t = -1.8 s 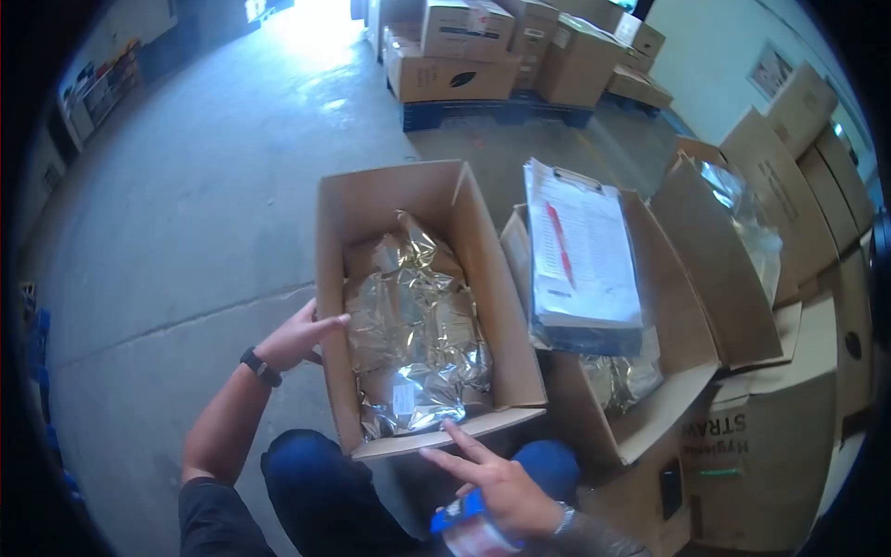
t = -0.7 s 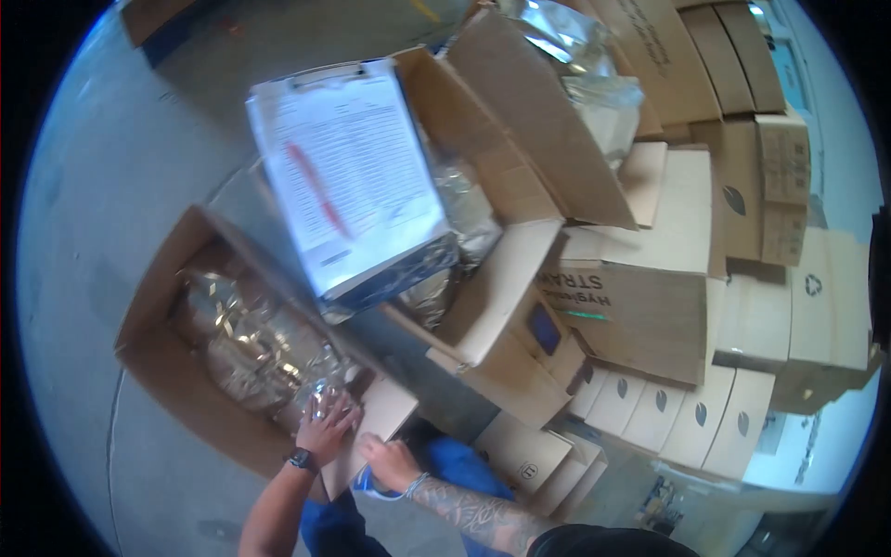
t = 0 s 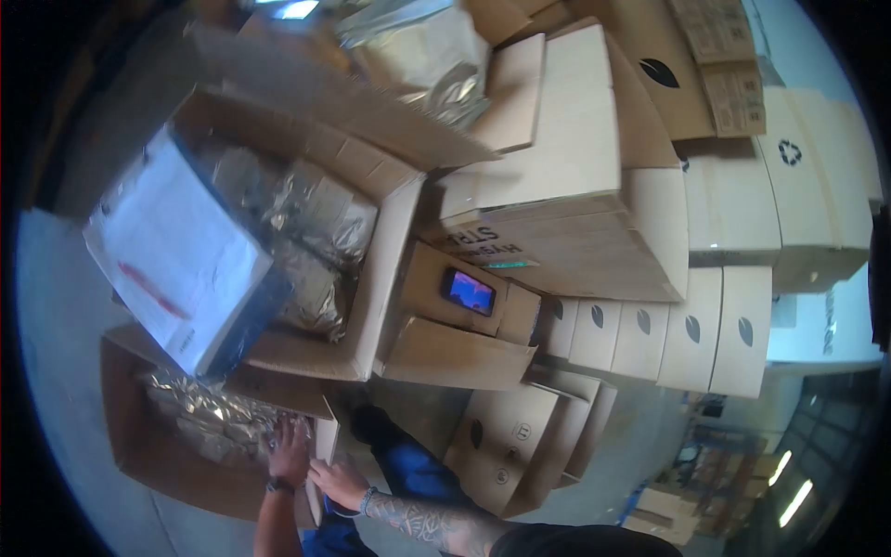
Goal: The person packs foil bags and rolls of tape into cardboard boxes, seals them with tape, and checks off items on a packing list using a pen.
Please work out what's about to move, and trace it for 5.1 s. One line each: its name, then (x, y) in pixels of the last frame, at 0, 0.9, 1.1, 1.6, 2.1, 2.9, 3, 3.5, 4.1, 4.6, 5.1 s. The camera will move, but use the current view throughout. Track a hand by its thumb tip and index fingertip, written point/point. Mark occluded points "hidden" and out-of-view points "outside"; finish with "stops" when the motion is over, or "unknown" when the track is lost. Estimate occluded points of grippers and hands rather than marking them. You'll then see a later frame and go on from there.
cardboard box with round handling symbols: (216, 425) (235, 447) (235, 447) (235, 447) (235, 447) (235, 447) (235, 447) (235, 447) (235, 447) (191, 423) (203, 419)
blue tape dispenser with fragile tape: (341, 504) (402, 498) (439, 472) (483, 454) (478, 471) (491, 464) (488, 470) (418, 510) (365, 505) (321, 502) (274, 456)
pair of orange syrup pouches: hidden (515, 216) (515, 216) (525, 225) (551, 227) outside hidden (160, 455) (162, 413) (137, 403) hidden
left hand: (308, 455)/(297, 422) (371, 509)/(353, 490) (401, 401)/(392, 374) (574, 198)/(548, 173) (593, 207)/(572, 195) unknown
right hand: (321, 480)/(319, 476) (390, 467)/(377, 464) (436, 443)/(421, 434) (481, 434)/(478, 420) (478, 452)/(475, 441) (491, 438)/(479, 430) (488, 445)/(474, 438) (406, 483)/(391, 477) (352, 478)/(340, 473) (310, 477)/(315, 477) (268, 433)/(271, 433)

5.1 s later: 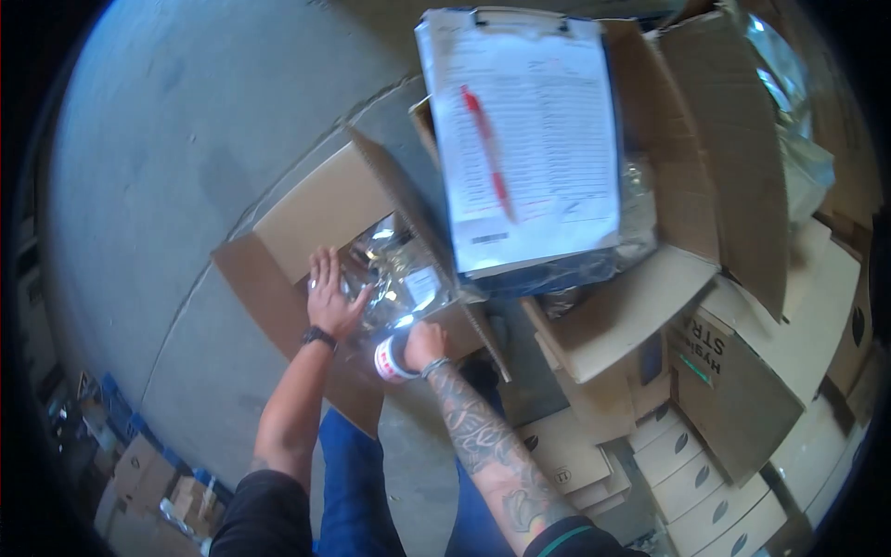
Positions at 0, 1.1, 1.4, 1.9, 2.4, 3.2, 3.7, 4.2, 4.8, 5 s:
cardboard box with round handling symbols: (359, 278) (353, 282) (322, 285) (350, 272) (328, 265) (314, 264) (336, 275) (372, 286) (382, 287) (357, 282)
blue tape dispenser with fragile tape: (397, 358) (459, 403) (418, 400) (432, 364) (348, 267) (287, 157) (303, 220) (449, 402) (452, 383) (462, 405)
left hand: (365, 287)/(330, 249) (364, 263)/(328, 249) (306, 276)/(295, 262) (353, 261)/(306, 224) (320, 224)/(272, 193) (309, 209)/(278, 200) (303, 240)/(284, 214) (385, 265)/(364, 233) (386, 264)/(367, 233) (359, 276)/(336, 236)
right hand: (412, 336)/(412, 337) (473, 378)/(463, 317) (424, 366)/(399, 326) (422, 334)/(400, 318) (355, 253)/(328, 214) (269, 169)/(276, 164) (285, 202)/(282, 199) (435, 394)/(440, 393) (450, 372)/(447, 373) (440, 395)/(441, 393)

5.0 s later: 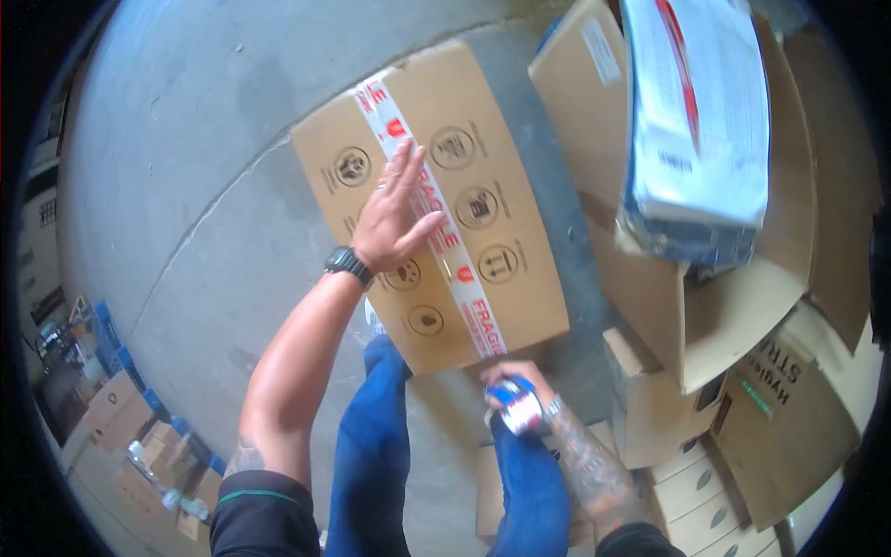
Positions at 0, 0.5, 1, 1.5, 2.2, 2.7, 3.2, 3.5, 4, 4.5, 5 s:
cardboard box with round handling symbols: (429, 212) (395, 197) (415, 199) (447, 218) (423, 225) stops
blue tape dispenser with fragile tape: (515, 405) (370, 36) (364, 80) (484, 402) (572, 466) (681, 447) stops
left hand: (436, 203)/(414, 144) (326, 118)/(310, 115) (329, 119)/(313, 116) (328, 115)/(310, 110) (479, 347)/(476, 310) (446, 461)/(440, 429) unknown
right hand: (492, 389)/(492, 387) (339, 62)/(321, 51) (333, 80)/(339, 76) (475, 382)/(477, 379) (594, 454)/(596, 447) (696, 453)/(699, 448) (700, 436)/(713, 433) (698, 409)/(718, 414) (698, 402)/(720, 408) stops

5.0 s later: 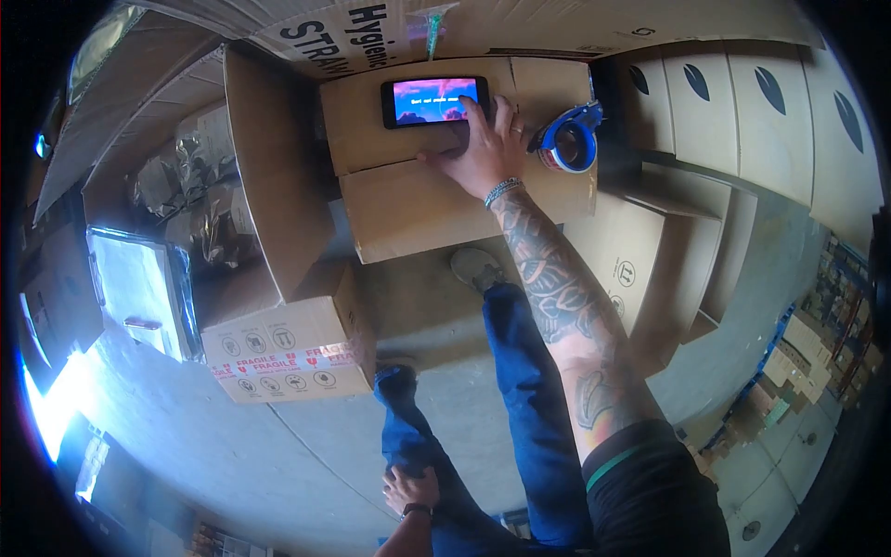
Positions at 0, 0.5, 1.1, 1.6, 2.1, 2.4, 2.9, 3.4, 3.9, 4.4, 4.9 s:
red pen: (143, 324) (143, 324) (143, 324) (143, 324) (128, 323) (104, 298) (115, 280) (122, 288) (124, 285) (93, 255) (110, 280)
left hand: (428, 472)/(397, 470) (425, 473)/(395, 472) (422, 475)/(394, 473) (412, 478)/(391, 476) (385, 484)/(374, 478) (367, 469)/(361, 465) (381, 448)/(376, 447) (378, 442)/(372, 439) (168, 343)/(143, 317) (100, 352)/(93, 346) (108, 311)/(94, 304)
right hand: (431, 157)/(469, 92) (428, 156)/(467, 93) (434, 150)/(466, 95) (153, 312)/(157, 302) (137, 342)/(139, 327) (119, 324)/(118, 318) (106, 281)/(117, 277) (110, 285)/(122, 279) (109, 281)/(122, 276) (73, 238)/(91, 225) (96, 283)/(108, 279)

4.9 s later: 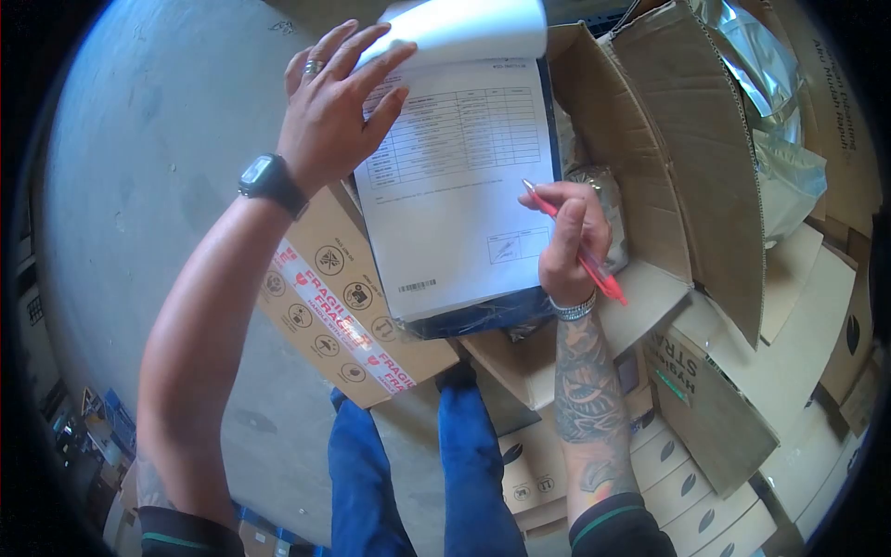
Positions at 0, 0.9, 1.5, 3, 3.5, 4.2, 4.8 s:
red pen: (575, 242) (561, 173) (563, 173) (676, 316) (591, 316) (595, 333) (574, 265)
clipboard with packing list: (457, 167) (458, 173) (454, 173) (453, 183) stops
left hand: (398, 93)/(410, 52) (390, 80)/(406, 58) (383, 80)/(404, 58) (387, 295)/(410, 231) (539, 487)/(522, 434) outside/(568, 507) (409, 258)/(382, 214)
right hand: (568, 196)/(542, 192) (540, 123)/(543, 147) (537, 125)/(543, 149) (721, 306)/(687, 288) (616, 289)/(596, 279) (615, 311)/(595, 298) (553, 222)/(550, 230)

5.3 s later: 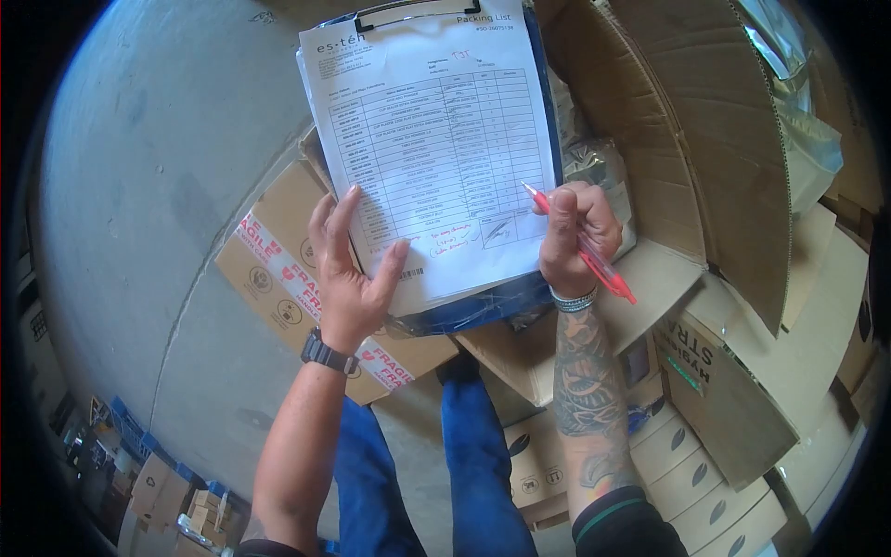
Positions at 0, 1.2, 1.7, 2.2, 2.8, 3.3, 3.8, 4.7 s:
red pen: (581, 244) (567, 238) (472, 198) (483, 211) stops
silver foil bag with white label: hidden hidden hidden hidden (782, 320) (782, 320) (786, 317) (811, 361)
left hand: (395, 244)/(356, 189) (396, 246)/(354, 191) (356, 253)/(305, 199) (308, 447)/(293, 415) (667, 507)/(663, 472) (805, 403)/(825, 371) stops
right hand: (552, 192)/(554, 207) (538, 177)/(550, 209) (470, 218)/(497, 201) (474, 474)/(503, 451) (656, 539)/(660, 531) (784, 417)/(787, 407) (787, 322)/(787, 327) (812, 386)/(808, 383)

